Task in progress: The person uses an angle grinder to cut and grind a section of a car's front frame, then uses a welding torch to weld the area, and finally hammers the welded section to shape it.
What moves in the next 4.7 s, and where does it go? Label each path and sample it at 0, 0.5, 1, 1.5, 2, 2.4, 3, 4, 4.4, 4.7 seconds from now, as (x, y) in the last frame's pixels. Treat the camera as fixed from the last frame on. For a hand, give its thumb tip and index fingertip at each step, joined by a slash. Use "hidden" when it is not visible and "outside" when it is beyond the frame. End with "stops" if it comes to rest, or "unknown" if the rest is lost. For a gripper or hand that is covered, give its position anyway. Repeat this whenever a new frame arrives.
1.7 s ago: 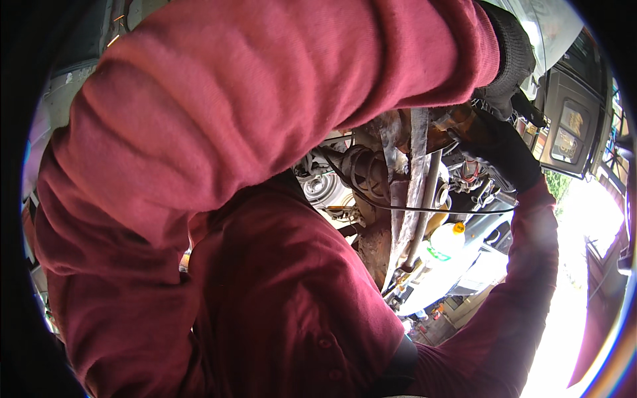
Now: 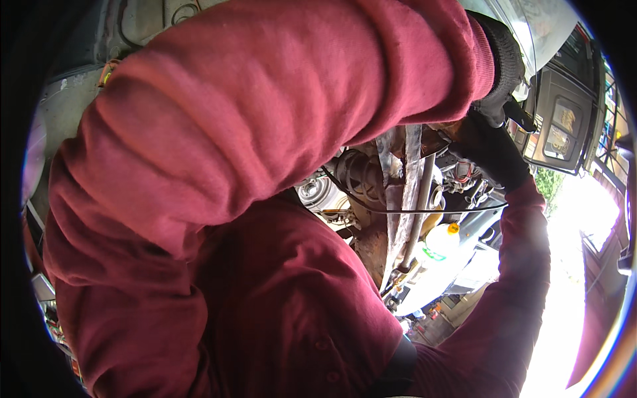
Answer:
orange angle grinder: (450, 131) (456, 136) (453, 139) (449, 140) (429, 123) (438, 127) (433, 121) (426, 101) (442, 102) (424, 100)
right hand: (452, 151)/(460, 109) (459, 168)/(461, 119) (461, 169)/(462, 124) (455, 168)/(459, 120) (447, 151)/(450, 104) (452, 149)/(451, 120) (451, 147)/(449, 116) (433, 132)/(435, 106) (446, 140)/(446, 117) (440, 136)/(442, 113)

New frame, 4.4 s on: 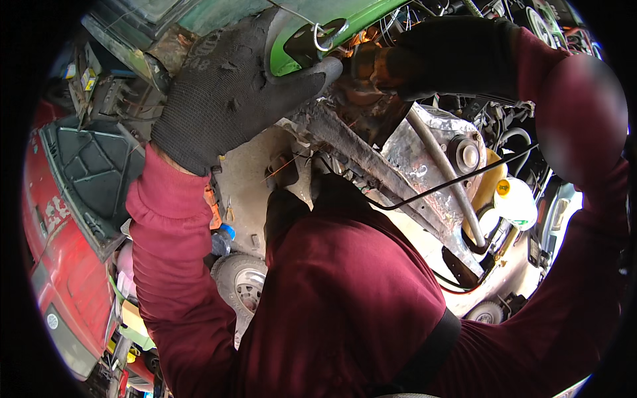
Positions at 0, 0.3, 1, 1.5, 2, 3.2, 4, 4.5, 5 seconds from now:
orange angle grinder: (366, 68) (354, 81) (369, 72) (361, 80) (438, 136) (257, 155) (268, 142) (272, 153) (285, 163)
left hand: (324, 78)/(303, 13) (322, 77)/(307, 15) (321, 76)/(307, 29) (317, 79)/(320, 24) (330, 80)/(306, 21) (217, 185)/(234, 182) (218, 156)/(247, 158) (222, 164)/(249, 176) (229, 176)/(262, 173)
right hand: (402, 102)/(397, 71) (401, 99)/(393, 68) (405, 95)/(416, 87) (416, 96)/(423, 88) (429, 219)/(443, 187) (213, 194)/(271, 179) (220, 174)/(280, 172) (224, 185)/(288, 186) (233, 194)/(298, 200)

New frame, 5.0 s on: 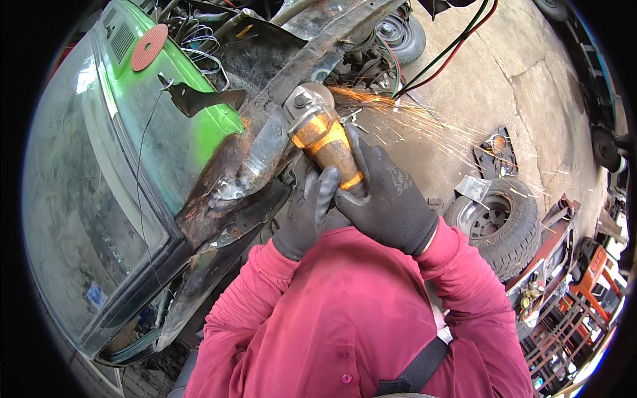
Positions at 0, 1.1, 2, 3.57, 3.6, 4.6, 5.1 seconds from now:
orange angle grinder: (322, 136) (321, 160) (332, 134) (340, 138) (339, 138) (396, 164) (369, 301)
left hand: (334, 197)/(334, 162) (331, 184)/(325, 166) (343, 162)/(330, 146) (380, 169)/(380, 142) (374, 167)/(378, 141) (420, 176)/(393, 143) (388, 295)/(369, 292)
right hand: (337, 191)/(357, 126) (315, 183)/(319, 153) (320, 166)/(325, 131) (386, 192)/(358, 125) (381, 193)/(355, 126) (452, 162)/(400, 134) outside

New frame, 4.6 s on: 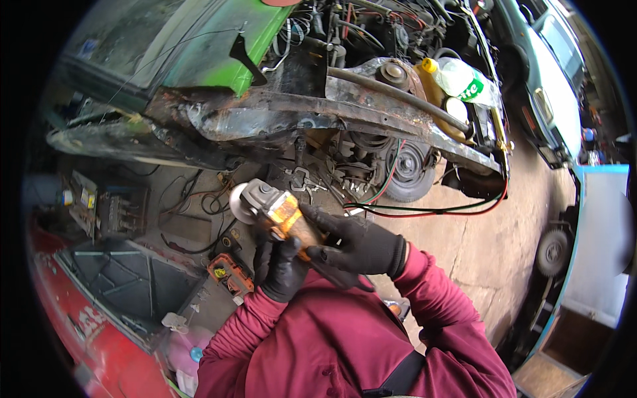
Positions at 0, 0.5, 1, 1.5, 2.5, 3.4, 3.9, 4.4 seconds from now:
orange angle grinder: (284, 217) (180, 283) (239, 300) (247, 295) (246, 284) (246, 280) (247, 279) (240, 280)
hammer with metal handle: hidden (343, 3) outside outside (277, 127) (280, 113) (273, 117) (277, 130)
left hand: (288, 238)/(301, 210) (195, 294)/(187, 279) (252, 307)/(245, 300) (258, 305)/(248, 296) (253, 293)/(251, 292) (253, 291)/(250, 288) (255, 292)/(249, 289) (246, 292)/(240, 290)
right hand: (316, 252)/(307, 204) (370, 10)/outside outside outside (325, 143)/(288, 124) (326, 137)/(289, 115) (312, 142)/(282, 119) (297, 160)/(283, 130)

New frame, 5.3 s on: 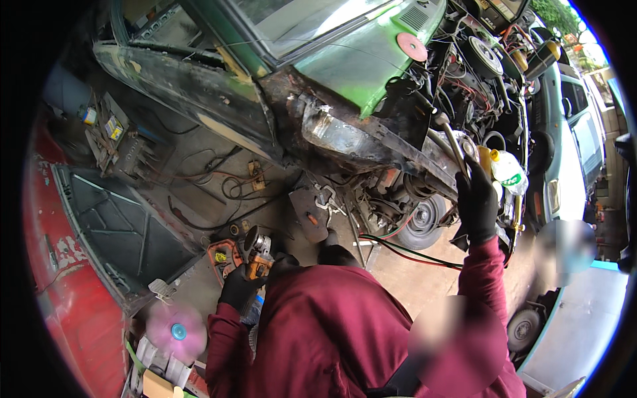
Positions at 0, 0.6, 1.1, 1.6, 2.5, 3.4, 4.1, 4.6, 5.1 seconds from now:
orange angle grinder: (260, 264) (286, 261) (310, 227) (451, 178) (602, 239) (582, 195) (496, 71) (478, 71) (468, 123)
hammer with metal handle: (453, 144) (413, 105) (430, 106) stops
left hand: (265, 279)/(253, 272) (301, 278)/(285, 265) (330, 244)/(315, 220) (474, 223)/(457, 181) (282, 99)/(289, 104) (278, 107)/(294, 104) (268, 240)/(271, 237) (259, 267)/(260, 270) (251, 246)/(253, 246)
right hand: (459, 174)/(467, 157) (433, 111)/(427, 104) (386, 232)/(382, 190) (437, 244)/(445, 197) (570, 286)/(570, 243) (558, 246)/(556, 219) (508, 106)/(510, 80) (487, 97)/(488, 82) (504, 162)/(496, 133)

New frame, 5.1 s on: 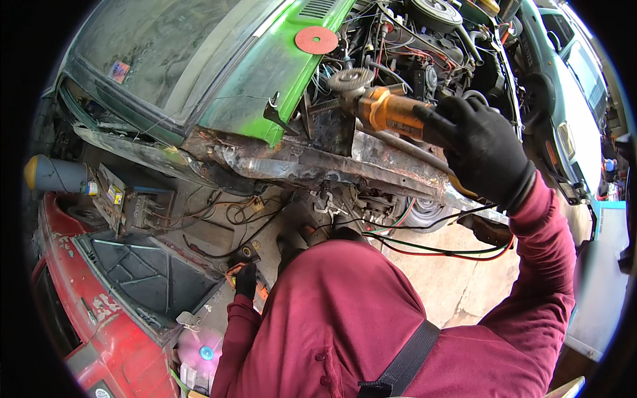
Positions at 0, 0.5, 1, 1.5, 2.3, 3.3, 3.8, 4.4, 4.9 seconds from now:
orange angle grinder: (383, 109) (357, 116) (370, 144) (259, 273) (204, 245) (255, 232) (254, 227) (257, 229) (258, 231)
left hand: (252, 268)/(255, 267) (263, 280)/(267, 280) (266, 288)/(270, 288) (289, 288)/(297, 275) (217, 247)/(212, 247) (265, 237)/(257, 237) (264, 232)/(257, 233) (266, 240)/(258, 236) (274, 277)/(268, 275)
right hand: (452, 141)/(424, 108) (415, 126)/(381, 111) (450, 161)/(411, 131) (315, 295)/(289, 267) (251, 157)/(222, 134) (339, 57)/(339, 22) unknown

